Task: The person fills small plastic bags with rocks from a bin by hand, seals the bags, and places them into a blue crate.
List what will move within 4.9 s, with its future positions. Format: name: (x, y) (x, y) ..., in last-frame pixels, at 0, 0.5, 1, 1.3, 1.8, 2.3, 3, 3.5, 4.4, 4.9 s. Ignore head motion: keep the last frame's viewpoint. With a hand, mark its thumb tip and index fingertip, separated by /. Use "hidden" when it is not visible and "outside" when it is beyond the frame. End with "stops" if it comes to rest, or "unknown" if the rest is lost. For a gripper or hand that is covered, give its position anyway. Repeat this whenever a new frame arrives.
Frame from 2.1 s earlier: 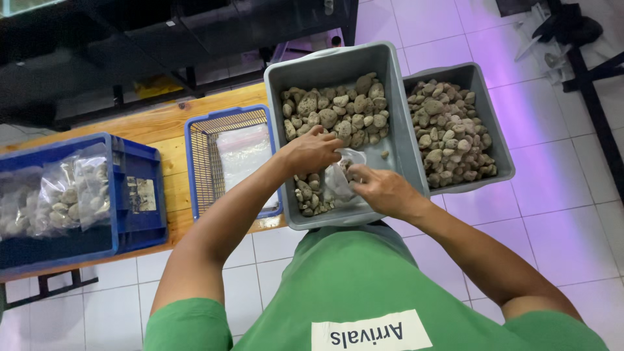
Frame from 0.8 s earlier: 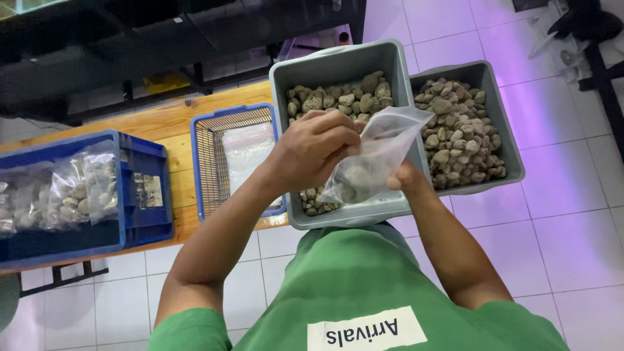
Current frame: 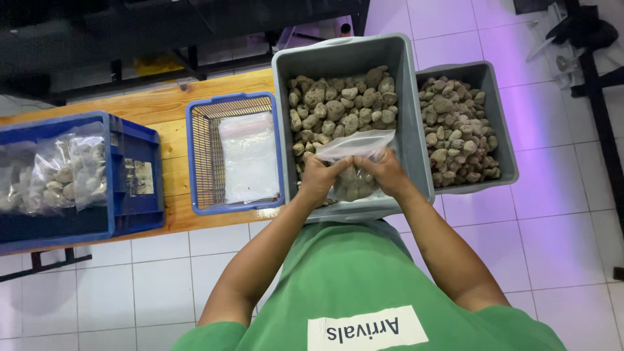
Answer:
clear zip bag full of rocks: (355, 166) (360, 173) (361, 174) (361, 174) (361, 175) (360, 178) (356, 178) (366, 176) stops
left hand: (353, 163)/(350, 158) (351, 171)/(352, 170) (348, 168)/(348, 169) (345, 165)/(345, 170) (348, 168)/(348, 172) (351, 168)/(355, 168) (345, 169)/(346, 171) (350, 171)/(349, 175) (342, 169)/(343, 173) (369, 191)/(361, 166)
right hand: (350, 162)/(354, 167) (375, 166)/(372, 164) (384, 161)/(382, 162) (381, 162)/(382, 163) (371, 175)/(378, 165) (360, 170)/(364, 166) (355, 168)/(360, 167) (376, 160)/(384, 165) (388, 161)/(391, 162) (382, 164)/(387, 163)

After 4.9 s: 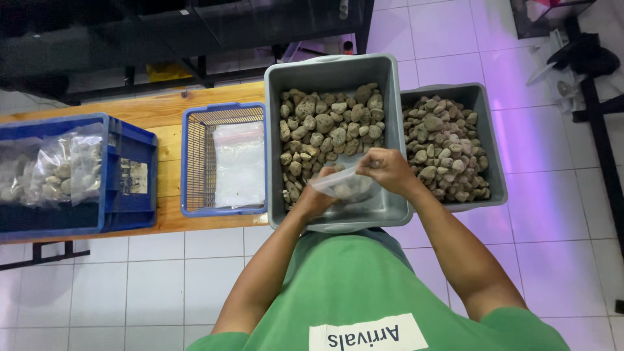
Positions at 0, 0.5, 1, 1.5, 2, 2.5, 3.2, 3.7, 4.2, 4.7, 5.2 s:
clear zip bag full of rocks: (344, 185) (348, 162) (345, 173) (344, 176) (346, 179) (297, 182) (257, 190) (209, 185) (144, 190) (88, 193) (42, 187)
left hand: (346, 201)/(340, 177) (364, 205)/(357, 167) (373, 186)/(351, 170) (353, 184)/(346, 180) (344, 197)/(343, 192) (269, 207)/(268, 197) (205, 214)/(208, 203) (146, 213)/(149, 208) (61, 222)/(70, 206) (6, 225)/(18, 204) outside
right hand: (356, 175)/(361, 175) (363, 130)/(365, 130) (366, 158)/(350, 168) (367, 165)/(347, 168) (375, 171)/(355, 169) (293, 183)/(291, 169) (239, 190)/(244, 174) (174, 186)/(176, 177) (84, 192)/(83, 187) outside/(1, 186) outside

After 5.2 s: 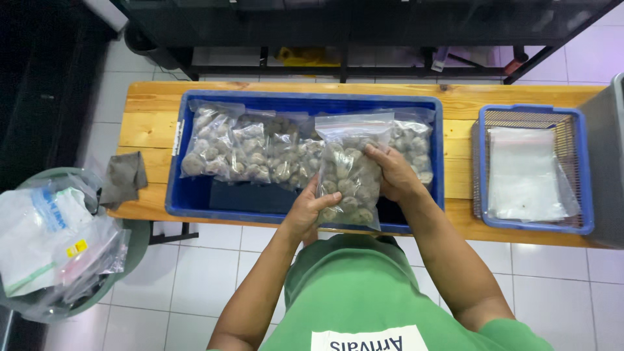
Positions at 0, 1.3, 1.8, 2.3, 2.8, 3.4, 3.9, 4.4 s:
clear zip bag full of rocks: (351, 173) (317, 147) stops
left hand: (340, 200)/(334, 177) (305, 165)/(303, 148) (305, 160)/(305, 150) (303, 167)/(302, 151) (309, 183)/(300, 155) (348, 190)/(376, 172) (462, 189)/(460, 158) (542, 216)/(547, 192)
right hand: (366, 154)/(358, 151) (324, 114)/(324, 109) (289, 141)/(311, 123) (305, 140)/(318, 120) (297, 141)/(314, 123) (377, 169)/(385, 146) (473, 184)/(461, 154) (561, 205)/(542, 173)

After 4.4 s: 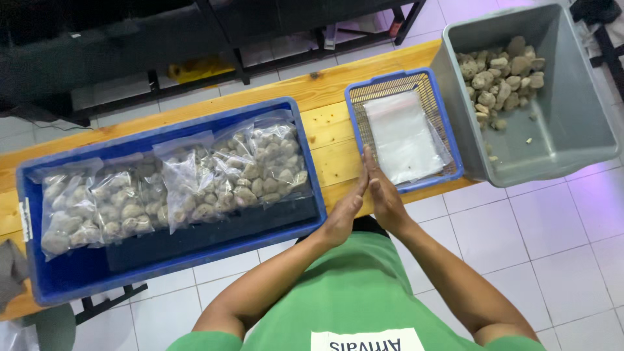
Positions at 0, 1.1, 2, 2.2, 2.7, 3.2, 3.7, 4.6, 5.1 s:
clear zip bag: (403, 137) (398, 137) (413, 158) (414, 162) (418, 159) (430, 159) (440, 171) (483, 143) (559, 128)
left hand: (362, 200)/(371, 172) (418, 160)/(417, 152) (427, 157)/(422, 160) (427, 160)/(426, 161) (438, 164)/(434, 169) (452, 163)/(445, 167) (474, 182)/(502, 136) (560, 148)/(539, 110) outside
right hand: (375, 185)/(365, 154) (402, 108)/(403, 108) (435, 166)/(427, 152) (438, 169)/(430, 154) (459, 147)/(448, 150) (460, 174)/(453, 163) (473, 183)/(467, 159) (556, 104)/(533, 101) outside

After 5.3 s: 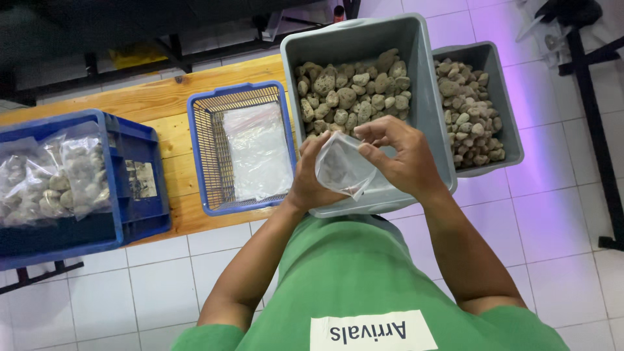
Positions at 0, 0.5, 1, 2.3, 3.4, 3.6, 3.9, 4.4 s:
clear zip bag: (344, 167) (339, 176) (325, 191) (322, 219) (333, 198) (336, 197) (334, 200) (330, 198)
handful of small rocks: hidden hidden hidden hidden (339, 202) (325, 209) (323, 212) (319, 212)
left hand: (360, 195)/(325, 138) (358, 203)/(318, 151) (349, 216)/(301, 166) (345, 245)/(305, 197) (365, 211)/(322, 176) (358, 218)/(320, 177) (353, 224)/(313, 183) (349, 221)/(308, 179)
right hand: (360, 150)/(357, 135) (339, 164)/(337, 157) (321, 182)/(320, 174) (324, 185)/(327, 176) (347, 212)/(336, 202) (344, 185)/(340, 177) (351, 185)/(350, 180) (347, 169)/(354, 155)

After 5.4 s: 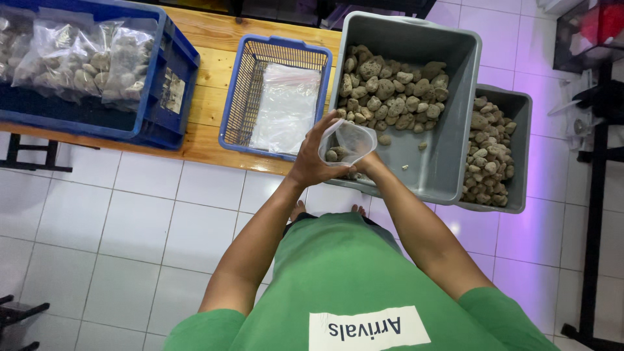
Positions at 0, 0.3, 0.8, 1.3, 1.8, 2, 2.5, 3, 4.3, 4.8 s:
clear zip bag: (346, 144) (348, 145) (347, 142) (352, 143) (351, 144) (353, 148) (354, 151) stops
few beige rocks: hidden hidden hidden (386, 143) (347, 141) (340, 152) hidden hidden hidden hidden
left hand: (356, 174)/(336, 116) (358, 175)/(336, 116) (358, 173)/(335, 113) (360, 173)/(342, 119) (361, 171)/(344, 116) (360, 171)/(341, 120) (355, 170)/(347, 140) (343, 163)/(344, 162) (347, 160)/(344, 163) (338, 159)/(340, 165)
right hand: (339, 155)/(343, 142) (338, 155)/(352, 153) (337, 154)/(343, 144) (383, 152)/(390, 140) (357, 141)/(359, 123) (389, 108)/(389, 107) (366, 146)/(369, 140) (380, 140)/(379, 133) (363, 143)/(361, 142) (375, 138)/(367, 131)

